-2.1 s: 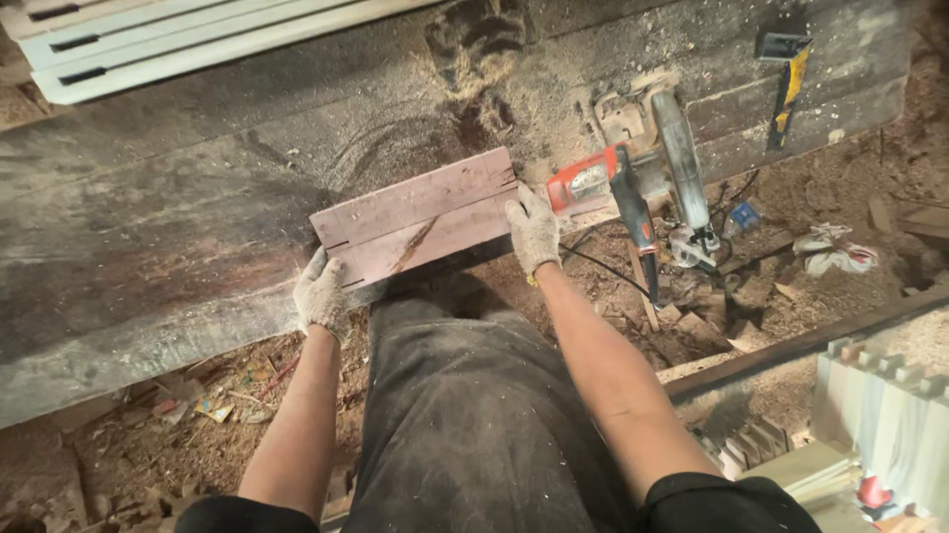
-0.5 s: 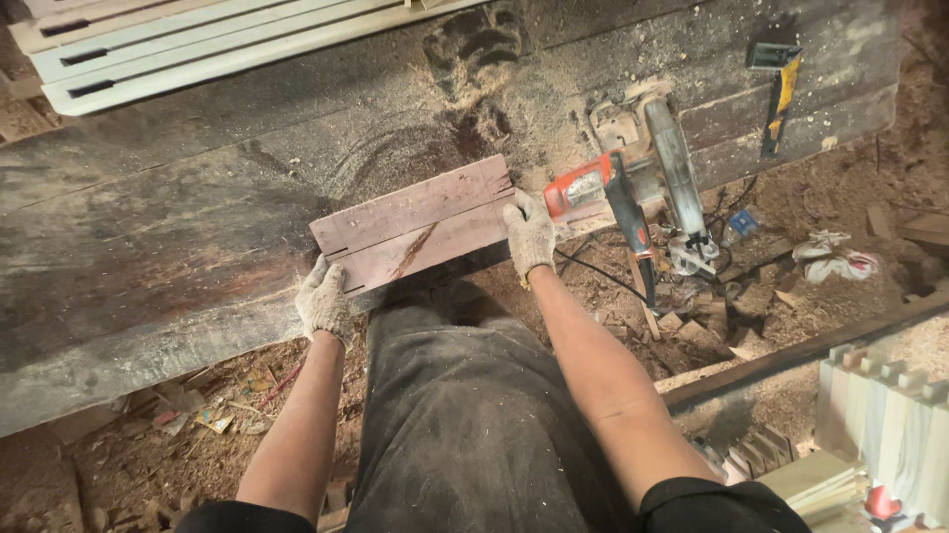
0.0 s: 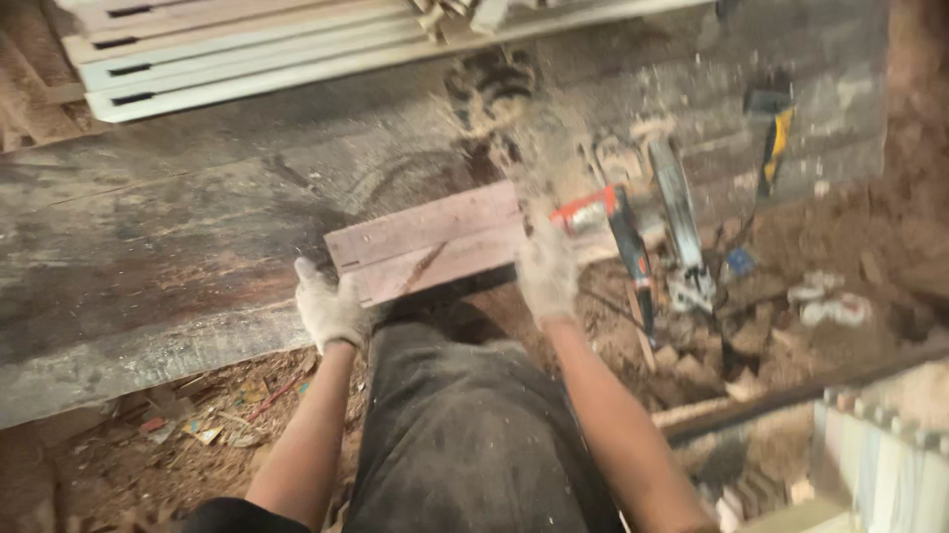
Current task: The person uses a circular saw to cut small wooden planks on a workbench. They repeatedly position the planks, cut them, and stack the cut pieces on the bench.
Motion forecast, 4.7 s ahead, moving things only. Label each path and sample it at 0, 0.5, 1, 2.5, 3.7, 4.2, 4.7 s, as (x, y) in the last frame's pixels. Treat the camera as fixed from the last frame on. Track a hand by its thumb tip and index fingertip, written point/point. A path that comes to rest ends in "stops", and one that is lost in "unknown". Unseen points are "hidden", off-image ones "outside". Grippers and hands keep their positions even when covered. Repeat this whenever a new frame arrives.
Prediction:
orange circular saw: (635, 215) (613, 222) (626, 223) (504, 330) (495, 321) (489, 312) (484, 303)
pair of short pinkish wooden planks: (430, 243) (412, 256) (423, 259) (421, 270) (414, 269) stops
left hand: (353, 270)/(319, 251) (416, 314)/(415, 220) (426, 309)/(426, 232) (425, 315)/(430, 244) (419, 315)/(424, 244) (422, 320)/(424, 246) (415, 295)/(424, 246)
right hand: (527, 243)/(537, 220) (586, 238)/(608, 230) (606, 225)/(616, 236) (510, 369)/(511, 363) (502, 360)/(504, 354) (495, 351)/(498, 347) (491, 345)/(494, 337)

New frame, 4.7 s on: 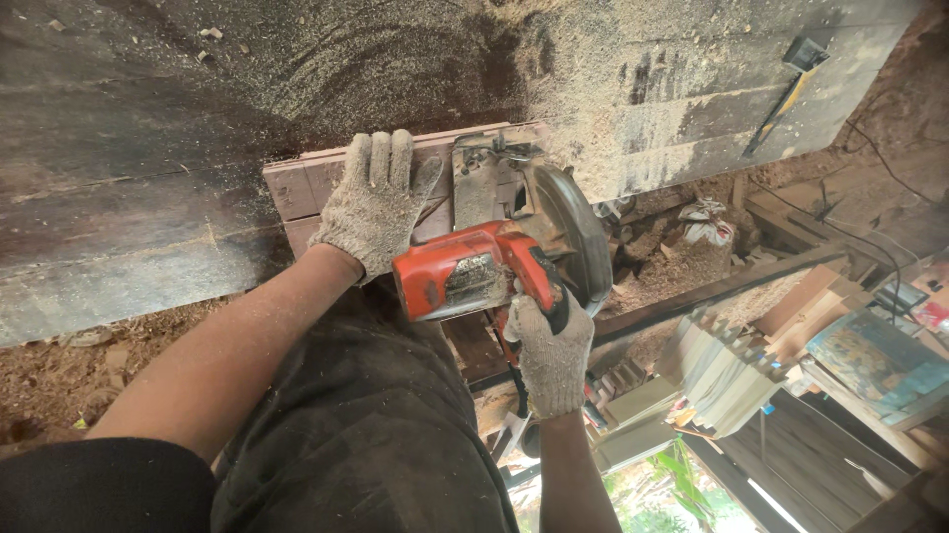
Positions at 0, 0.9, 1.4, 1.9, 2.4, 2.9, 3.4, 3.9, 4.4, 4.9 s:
orange circular saw: (509, 246) (507, 225) (504, 212) (505, 197) (507, 178) (508, 113) (648, 214) (685, 155) (718, 163) (718, 163)
pair of short pinkish wooden planks: (408, 190) (399, 188) (394, 189) (394, 188) (396, 192) (392, 200) (450, 174) (446, 169) (446, 169) (438, 177)
left hand: (410, 216)/(432, 152) (413, 223)/(424, 152) (414, 225)/(423, 152) (409, 220)/(424, 153) (410, 230)/(424, 167) (409, 212)/(408, 166) (446, 231)/(460, 145) (439, 230)/(444, 143) (440, 230)/(446, 132) (441, 229)/(443, 135)
right hand: (524, 303)/(522, 290) (522, 286)/(519, 277) (521, 279)/(519, 271) (523, 267)/(523, 257) (526, 253)/(526, 240) (524, 168)/(527, 154) (652, 257)/(653, 252) (657, 166)/(675, 163) (511, 165)/(538, 157) (505, 128)/(535, 111)

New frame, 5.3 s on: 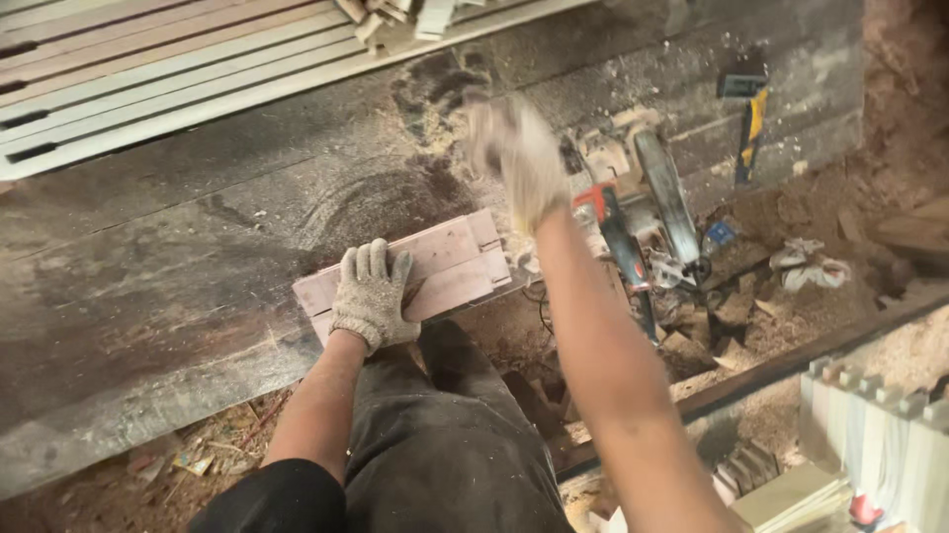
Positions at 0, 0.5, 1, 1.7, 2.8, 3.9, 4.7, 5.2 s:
orange circular saw: (626, 207) (626, 207) (626, 207) (626, 207) (626, 207) (626, 207) (620, 234) (497, 366)
left hand: (417, 334)/(403, 256) (414, 333)/(400, 260) (411, 336)/(389, 258) (454, 247)/(369, 271) (410, 337)/(420, 260) (412, 339)/(422, 261) (420, 341)/(405, 263) (419, 339)/(406, 263)
right hand: (489, 130)/(486, 114) (494, 306)/(501, 292) (462, 327)/(409, 277) (412, 335)/(432, 289) (515, 251)/(510, 257) (572, 269)/(578, 269) (606, 232)/(616, 234) (521, 397)/(527, 383)

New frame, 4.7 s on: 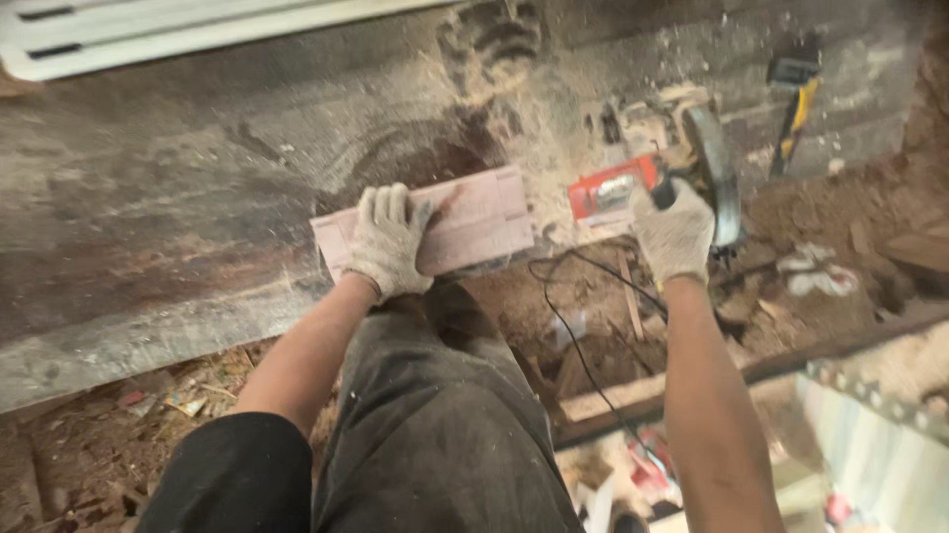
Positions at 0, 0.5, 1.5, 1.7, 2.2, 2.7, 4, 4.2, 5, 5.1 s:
orange circular saw: (660, 184) (507, 314) (474, 295) (473, 293) (467, 285) (464, 275) (457, 238) (456, 229) (446, 176) (442, 157)
pair of short pinkish wooden planks: (424, 228) (417, 233) (414, 236) (412, 237) (408, 237) (408, 240) stops
left hand: (424, 286)/(417, 202) (424, 283)/(419, 201) (417, 287)/(419, 205) (418, 288)/(419, 204) (414, 290)/(415, 204) (415, 294)/(417, 208) (415, 269)/(419, 211) (414, 268)/(420, 210) (425, 273)/(421, 219) (427, 274)/(419, 213)
right hand: (637, 188)/(646, 192) (526, 353)/(533, 340) (511, 343)/(512, 337) (508, 340)/(509, 334) (506, 334)/(506, 324) (499, 327)/(502, 320) (488, 295)/(493, 284) (487, 287)/(493, 280) (473, 230)/(479, 227) (471, 208)/(477, 208)

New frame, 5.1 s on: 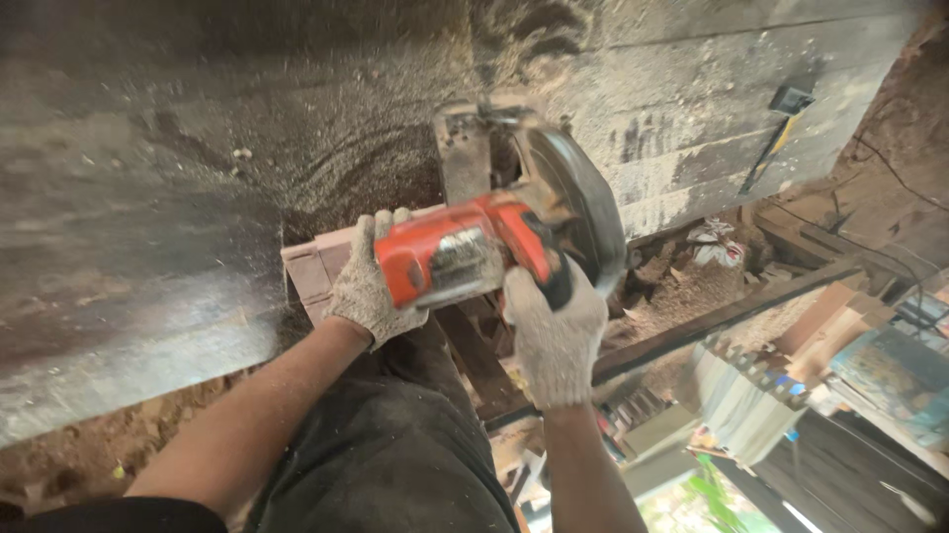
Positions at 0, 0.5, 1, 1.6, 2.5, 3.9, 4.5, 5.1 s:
orange circular saw: (501, 222) (598, 256) (650, 216) (664, 218) stops
pair of short pinkish wooden planks: (397, 264) (425, 232) (418, 238) (408, 249) (406, 254) (403, 207) (382, 238) (418, 275)
left hand: (423, 297)/(415, 229) (425, 289)/(428, 210) (413, 298)/(413, 210) (408, 309)/(406, 211) (407, 312)/(403, 221) (302, 259)/(291, 242) (274, 281)/(247, 231) (338, 339)/(300, 277)
right hand: (520, 274)/(519, 267) (600, 306)/(603, 303) (620, 223)/(629, 216) (494, 243)/(508, 230) (556, 172)/(541, 150) (489, 213)/(488, 208) (487, 208)/(487, 166) (513, 261)/(517, 221)

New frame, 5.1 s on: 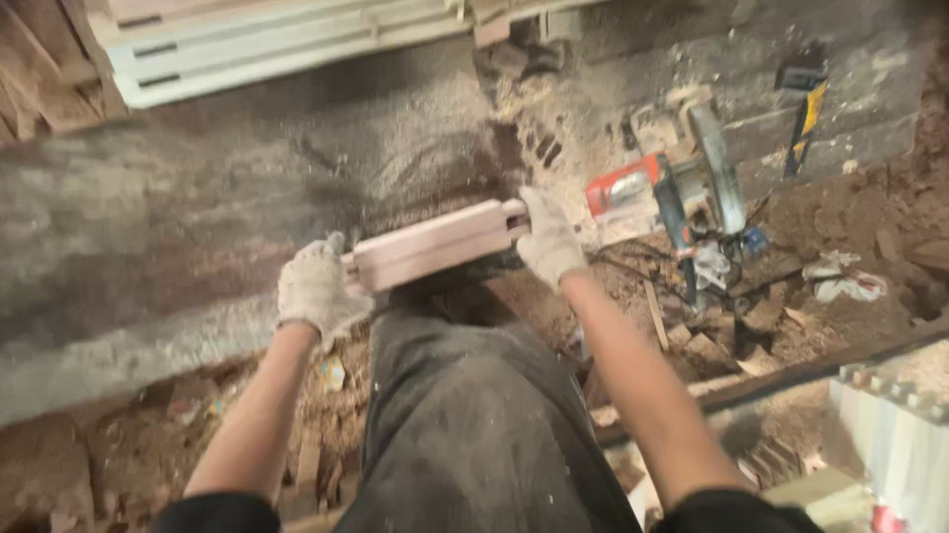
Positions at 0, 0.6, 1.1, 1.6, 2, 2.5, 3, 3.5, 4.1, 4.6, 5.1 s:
orange circular saw: (667, 181) (667, 181) (667, 181) (648, 180) (636, 225) (505, 290) (486, 276) (484, 272) (477, 261) (472, 254) (469, 245)
pair of short pinkish wooden planks: (434, 246) (431, 240) (438, 237) (437, 239) (438, 241) (426, 242) (416, 248) (414, 252) stops
left hand: (369, 297)/(340, 245) (438, 263)/(429, 217) (446, 253)/(435, 224) (443, 272)/(427, 219) (442, 262)/(438, 221) (438, 259)/(433, 219) (435, 263)/(430, 223) (436, 269)/(428, 227) (433, 267)/(426, 225) (425, 245)/(426, 224) (424, 243)/(425, 223)
right hand: (525, 236)/(523, 198) (490, 231)/(505, 226) (643, 224)/(664, 196) (622, 189)/(639, 190) (649, 243)/(646, 242) (510, 322)/(513, 319) (502, 309)/(502, 311) (497, 305)/(502, 307) (490, 300)/(494, 294) (484, 293)/(489, 288) (483, 284)/(487, 280)

